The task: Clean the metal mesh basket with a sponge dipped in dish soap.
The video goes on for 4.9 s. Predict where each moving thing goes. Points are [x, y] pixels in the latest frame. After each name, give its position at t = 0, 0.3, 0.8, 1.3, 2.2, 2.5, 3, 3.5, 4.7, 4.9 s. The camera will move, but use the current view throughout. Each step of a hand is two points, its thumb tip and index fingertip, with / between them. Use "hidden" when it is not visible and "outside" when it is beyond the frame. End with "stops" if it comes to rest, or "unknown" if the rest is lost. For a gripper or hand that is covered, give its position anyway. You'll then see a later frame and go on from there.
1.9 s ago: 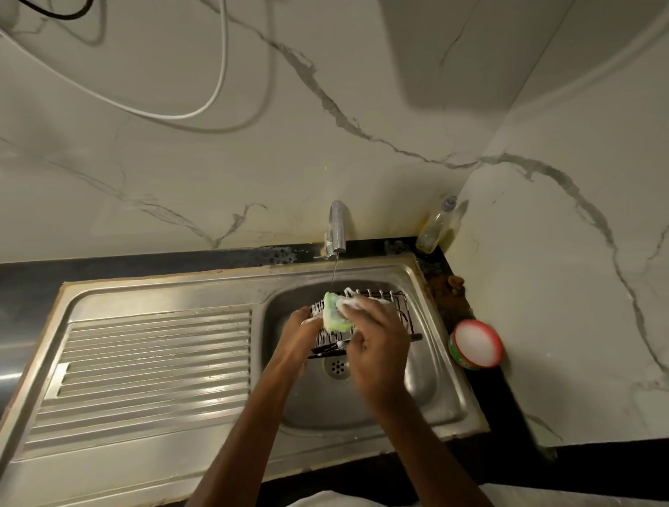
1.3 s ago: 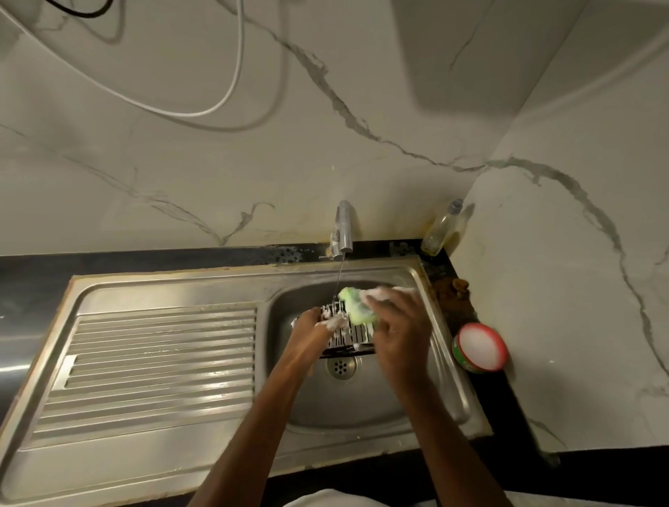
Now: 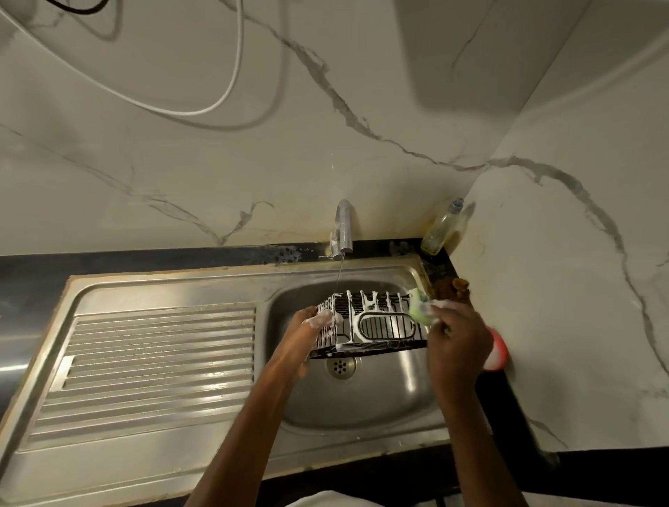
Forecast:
black wire mesh basket: [371, 323] [356, 321] [336, 309] [344, 310] [375, 328] [380, 326] [395, 327] [387, 314] [376, 310] [371, 312]
green soapy sponge: [420, 307] [407, 327] [400, 318] [400, 293] [385, 299] [382, 292] [352, 300] [351, 298] [354, 325] [408, 308]
left hand: [335, 309]/[338, 313] [314, 303]/[328, 316] [294, 298]/[306, 307] [297, 302]/[315, 305] [363, 302]/[332, 304] [357, 309]/[323, 305] [347, 309]/[332, 305] [344, 304]/[328, 301] [332, 288]/[311, 300] [322, 291]/[305, 302]
right hand: [442, 321]/[438, 305] [428, 331]/[424, 320] [426, 324]/[420, 311] [402, 298]/[399, 279] [391, 315]/[387, 296] [391, 303]/[388, 291] [368, 326]/[358, 296] [380, 315]/[369, 296] [381, 338]/[365, 319] [432, 314]/[415, 301]

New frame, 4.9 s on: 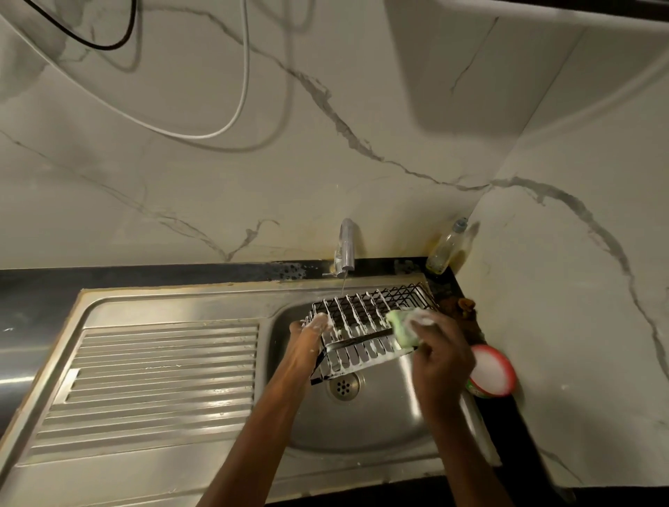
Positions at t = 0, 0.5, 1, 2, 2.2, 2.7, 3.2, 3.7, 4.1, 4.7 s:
black wire mesh basket: [370, 330] [364, 332] [362, 335] [358, 338] [355, 335] [347, 328] [358, 319] [362, 322] [365, 312] [360, 327]
green soapy sponge: [406, 326] [417, 319] [419, 300] [419, 301] [390, 307] [399, 319] [425, 301] [413, 287] [395, 284] [381, 298]
left hand: [321, 307]/[305, 319] [311, 314]/[304, 323] [315, 319]/[308, 320] [319, 328]/[312, 322] [320, 323]/[316, 321] [298, 320]/[294, 315] [292, 311]/[297, 315] [311, 312]/[312, 320] [370, 314]/[313, 305] [366, 311]/[320, 315]
right hand: [431, 333]/[413, 319] [439, 326]/[422, 313] [421, 304]/[419, 291] [431, 318]/[431, 295] [388, 331]/[383, 307] [402, 338]/[404, 310] [430, 305]/[426, 295] [415, 293]/[413, 277] [406, 294]/[397, 269] [387, 299]/[390, 285]

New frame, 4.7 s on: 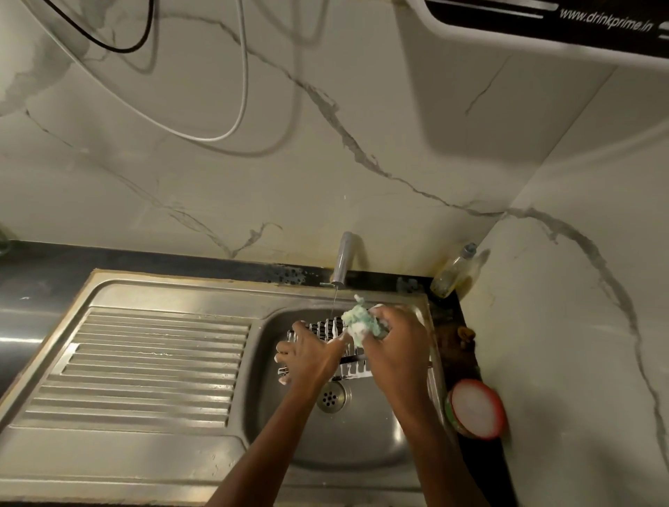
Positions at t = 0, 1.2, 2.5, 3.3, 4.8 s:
black wire mesh basket: [343, 347] [337, 336] [363, 334] [352, 343] [359, 334]
green soapy sponge: [363, 323] [364, 337] [354, 351] [426, 320] [320, 357]
left hand: [350, 332]/[305, 329] [338, 325]/[288, 329] [348, 334]/[329, 355] [316, 356]/[315, 350] [312, 329]/[303, 343]
right hand: [368, 325]/[374, 311] [366, 346]/[374, 320] [355, 362]/[358, 359] [420, 322]/[431, 308] [336, 376]/[326, 352]

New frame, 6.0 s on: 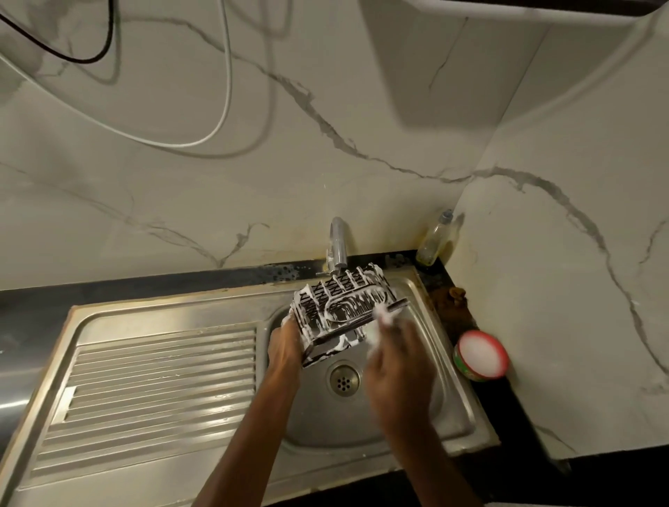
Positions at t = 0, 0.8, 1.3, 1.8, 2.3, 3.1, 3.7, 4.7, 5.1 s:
black wire mesh basket: [344, 309] [330, 302] [333, 318] [336, 346] [352, 356] [354, 356] [355, 353] [359, 362] [366, 359]
green soapy sponge: [380, 319] [404, 299] [417, 299] [401, 332] [376, 321] [395, 335] [385, 323] [406, 304] [356, 322]
left hand: [303, 307]/[316, 316] [288, 310]/[304, 322] [285, 324]/[302, 323] [286, 333]/[302, 334] [307, 317]/[312, 298] [298, 317]/[329, 339] [303, 319]/[314, 333] [315, 319]/[320, 336] [307, 322]/[309, 330]
right hand: [386, 342]/[381, 316] [411, 319]/[410, 289] [415, 309]/[416, 286] [386, 332]/[383, 323] [378, 315]/[372, 309] [404, 341]/[402, 329] [394, 323]/[394, 299] [408, 315]/[413, 300] [387, 335]/[375, 320]

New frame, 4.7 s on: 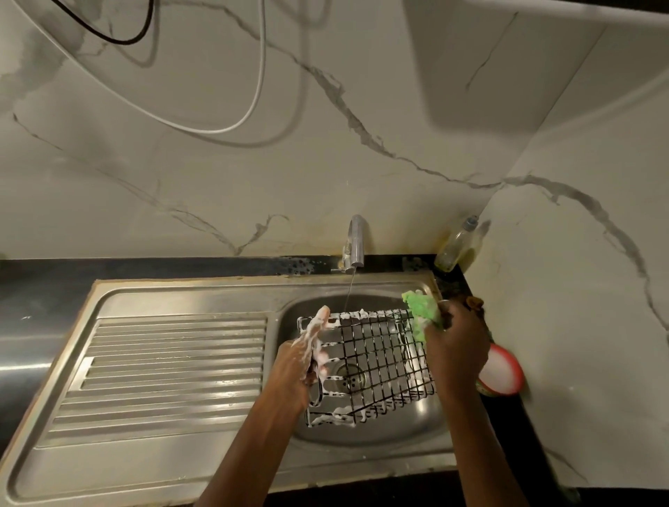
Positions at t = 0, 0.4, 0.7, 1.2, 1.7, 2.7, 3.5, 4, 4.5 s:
black wire mesh basket: [368, 366] [375, 363] [381, 355] [374, 361] [375, 357] [370, 353] [366, 353] [363, 354] [359, 355]
green soapy sponge: [421, 312] [368, 325] [337, 330] [353, 329] [387, 320] [341, 339] [373, 343] [346, 350] [384, 337]
left hand: [327, 318]/[331, 335] [319, 320]/[319, 328] [317, 318]/[332, 325] [317, 314]/[325, 324] [313, 316]/[327, 319] [307, 315]/[322, 318] [301, 315]/[312, 316] [303, 315]/[316, 319] [298, 318]/[311, 319]
right hand: [423, 323]/[429, 308] [399, 341]/[388, 325] [363, 351]/[344, 325] [385, 347]/[371, 324] [408, 339]/[397, 318] [362, 359]/[349, 339] [378, 360]/[372, 346] [376, 362]/[365, 347] [402, 350]/[393, 338]

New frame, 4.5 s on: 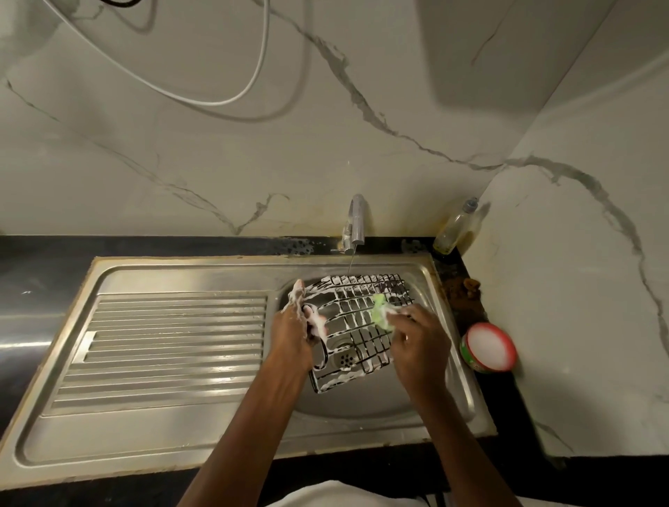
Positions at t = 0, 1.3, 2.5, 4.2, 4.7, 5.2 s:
green soapy sponge: [384, 312] [387, 314] [397, 328] [409, 280] [408, 284] [395, 297]
left hand: [299, 293]/[312, 293] [295, 288]/[305, 281] [288, 297]/[294, 294] unknown
right hand: [401, 324]/[392, 312] [390, 327]/[388, 312] [420, 337]/[414, 326] [408, 305]/[408, 284] [400, 309]/[399, 288] [405, 316]/[403, 303]

